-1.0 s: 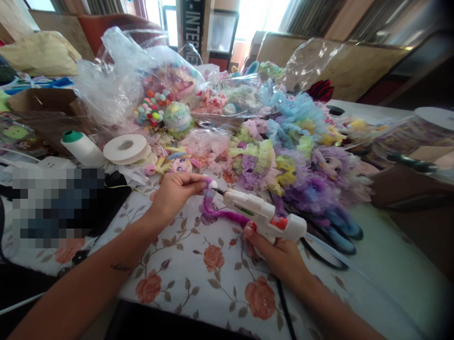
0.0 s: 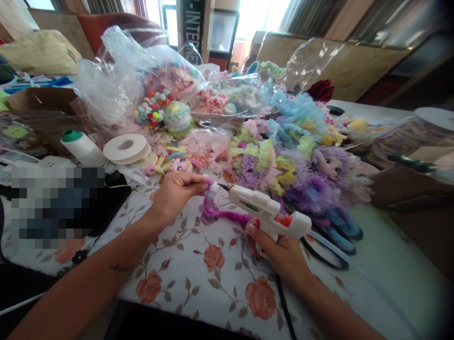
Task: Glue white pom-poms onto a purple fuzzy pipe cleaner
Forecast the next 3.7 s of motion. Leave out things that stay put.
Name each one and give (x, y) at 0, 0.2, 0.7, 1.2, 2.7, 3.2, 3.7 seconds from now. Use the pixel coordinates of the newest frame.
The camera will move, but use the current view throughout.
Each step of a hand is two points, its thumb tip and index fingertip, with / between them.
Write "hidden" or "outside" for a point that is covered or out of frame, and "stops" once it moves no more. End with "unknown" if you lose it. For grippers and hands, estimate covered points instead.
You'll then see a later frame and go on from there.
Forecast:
white hot glue gun: (266, 211) (266, 211) (408, 216) (440, 250) outside stops
purple fuzzy pipe cleaner with white pom-pom: (222, 213) (222, 214) (237, 217) (236, 217) (218, 215) (217, 213) (226, 218)
left hand: (212, 184)/(213, 178) (211, 181)/(210, 176) (204, 176)/(200, 170) (208, 183)/(206, 176) (230, 206)/(231, 202) (224, 196)/(227, 193) (223, 197)/(228, 194)
right hand: (247, 221)/(250, 234) (246, 224)/(241, 224) (343, 221)/(328, 215) (401, 247)/(401, 254) (233, 209)/(232, 207) (232, 207)/(230, 203) (226, 213)/(226, 213)

